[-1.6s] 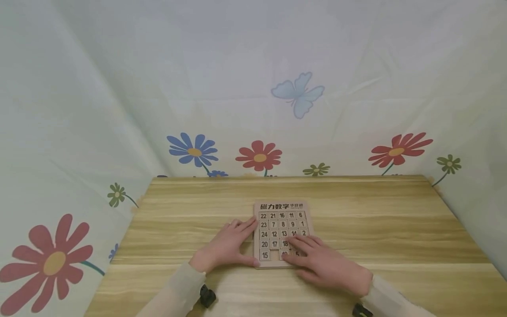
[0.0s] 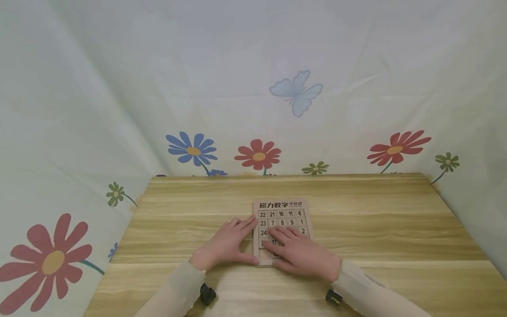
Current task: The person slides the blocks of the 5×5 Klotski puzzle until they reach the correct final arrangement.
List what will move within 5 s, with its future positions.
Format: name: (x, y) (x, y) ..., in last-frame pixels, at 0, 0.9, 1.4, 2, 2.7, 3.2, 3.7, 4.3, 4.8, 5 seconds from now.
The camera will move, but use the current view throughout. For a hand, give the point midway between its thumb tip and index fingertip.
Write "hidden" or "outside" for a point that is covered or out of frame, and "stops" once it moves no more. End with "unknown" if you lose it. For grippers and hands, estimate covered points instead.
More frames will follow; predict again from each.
number tile 24: (263, 232) (263, 234) (264, 243) stops
right hand: (262, 251) (258, 245) (260, 253) (256, 242) (254, 231) (259, 235) (257, 227) (273, 225) (264, 226) (277, 224)

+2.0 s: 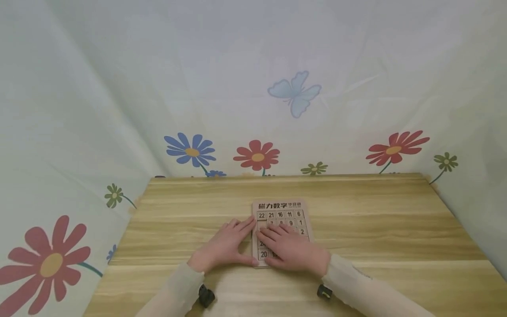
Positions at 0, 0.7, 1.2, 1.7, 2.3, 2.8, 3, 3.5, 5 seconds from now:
right hand: (255, 243) (253, 232) (258, 236) (256, 228) (272, 225) (263, 227) (276, 224) (279, 223) (294, 226)

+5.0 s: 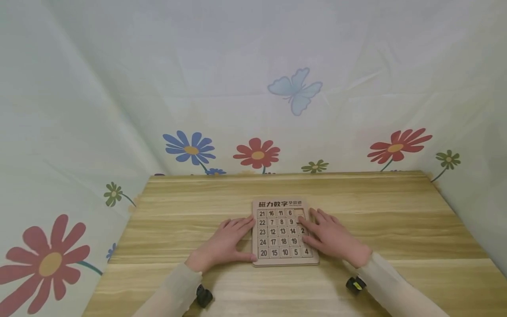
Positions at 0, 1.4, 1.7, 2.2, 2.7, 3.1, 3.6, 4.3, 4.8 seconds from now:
number tile 4: (307, 251) (307, 251) (307, 251) (307, 251) (307, 251) (306, 250) (304, 241) stops
number tile 5: (296, 252) (296, 252) (296, 252) (296, 252) (296, 252) (296, 252) (296, 252) (307, 251) (307, 252)
right hand: (295, 225) (301, 241) (301, 242) (298, 236) (299, 240) (302, 253) (300, 249) (302, 256) (290, 260)

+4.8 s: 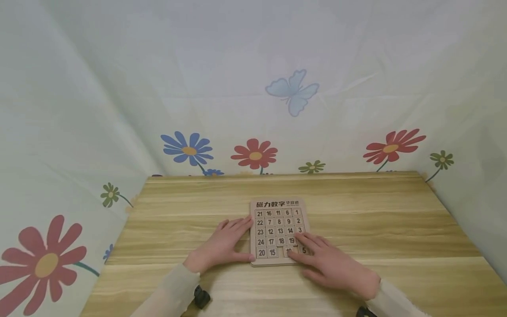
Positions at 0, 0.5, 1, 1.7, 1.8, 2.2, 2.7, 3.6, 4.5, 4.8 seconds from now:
number tile 15: (273, 252) (273, 252) (283, 252) stops
number tile 20: (261, 253) (261, 253) (261, 253) (262, 253) (267, 253) hidden hidden hidden (272, 252) (272, 252)
number tile 24: (261, 242) (261, 242) (261, 242) (261, 242) (261, 242) (261, 242) (261, 251) stops
number tile 23: (261, 232) (261, 232) (261, 232) (261, 232) (261, 232) (261, 232) (261, 232) (261, 241) stops
right hand: (288, 259) (281, 259) (284, 259) (263, 261) (266, 261) (267, 256) (260, 255) (258, 250) (255, 244) (253, 230)

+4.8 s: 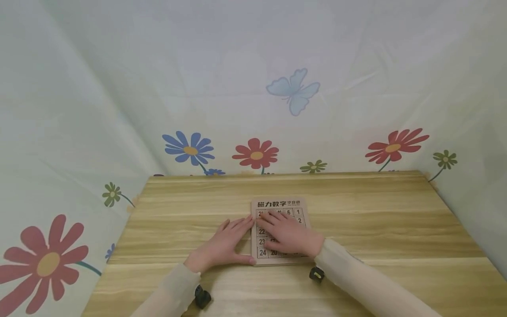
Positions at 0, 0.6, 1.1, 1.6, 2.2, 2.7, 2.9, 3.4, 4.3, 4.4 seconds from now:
right hand: (254, 230) (257, 233) (251, 227) (264, 224) (269, 223) (268, 227) (271, 226) (278, 225) (285, 225) (287, 226)

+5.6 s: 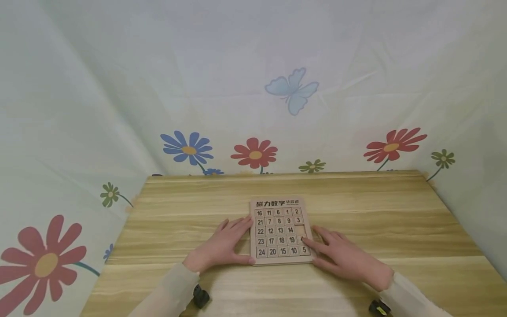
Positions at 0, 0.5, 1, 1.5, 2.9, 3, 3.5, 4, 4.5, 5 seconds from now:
number tile 4: (302, 240) (301, 230) stops
number tile 5: (304, 249) (304, 249) (304, 249) (302, 240) (302, 239) (302, 239) hidden hidden hidden hidden
number tile 20: (273, 252) (273, 252) (273, 252) (273, 252) (273, 252) (273, 252) (276, 251) (283, 251) (283, 251) hidden
number tile 24: (261, 252) (261, 252) (261, 252) (261, 252) (261, 252) (261, 252) (261, 252) (261, 252) (272, 251) (272, 252)
right hand: (300, 247) (299, 237) (304, 254) (298, 249) (293, 256) (291, 256) (275, 259) (271, 257) (272, 258) (259, 248)

